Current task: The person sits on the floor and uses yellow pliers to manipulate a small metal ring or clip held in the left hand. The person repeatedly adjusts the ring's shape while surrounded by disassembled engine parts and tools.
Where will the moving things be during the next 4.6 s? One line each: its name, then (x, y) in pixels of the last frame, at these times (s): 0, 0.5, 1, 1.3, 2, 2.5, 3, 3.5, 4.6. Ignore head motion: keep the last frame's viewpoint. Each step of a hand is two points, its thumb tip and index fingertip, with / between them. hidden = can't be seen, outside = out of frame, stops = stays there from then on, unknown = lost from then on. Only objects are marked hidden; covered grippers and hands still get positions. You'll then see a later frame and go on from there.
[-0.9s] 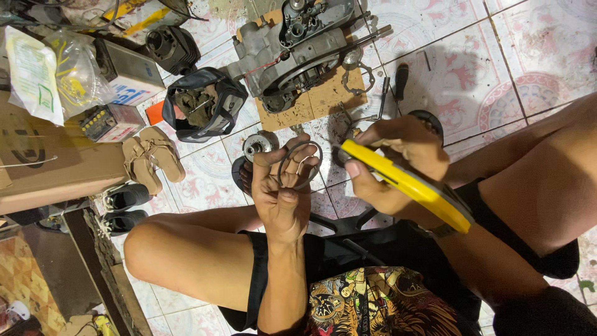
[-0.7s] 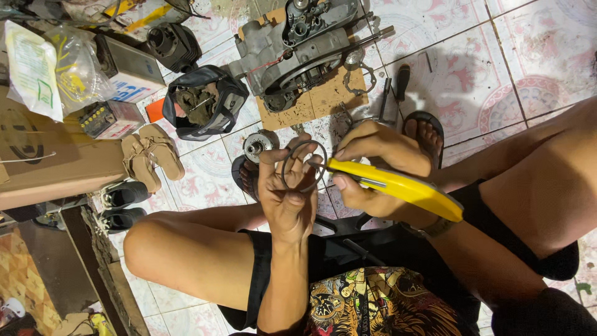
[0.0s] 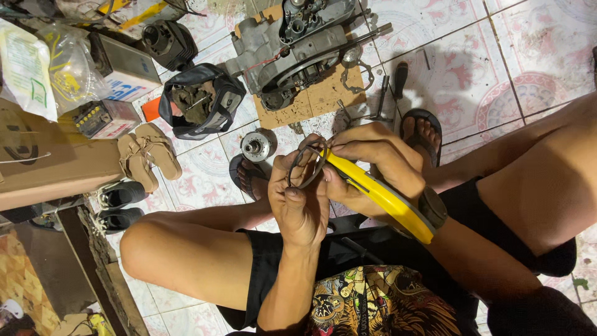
thin dark metal ring: (307, 164) (309, 166) (310, 168) (312, 167) (310, 167) (311, 166) (308, 167) (308, 168) (317, 179)
yellow utility knife: (381, 194) (379, 202) (379, 205) (377, 207) (376, 210) (377, 210) (375, 212) (379, 214) (377, 220)
left hand: (292, 190)/(297, 157) (296, 190)/(298, 157) (297, 190)/(299, 158) (297, 191)/(299, 159) (292, 193)/(299, 157) (294, 192)/(301, 158) (292, 194)/(300, 157) (288, 195)/(300, 158) (302, 210)/(300, 163)
right hand: (319, 166)/(332, 152) (323, 176)/(334, 157) (323, 179)/(331, 156) (327, 189)/(333, 157) (335, 195)/(331, 158) (327, 190)/(333, 159) (324, 183)/(333, 167) (325, 186)/(335, 167) (320, 193)/(335, 176)

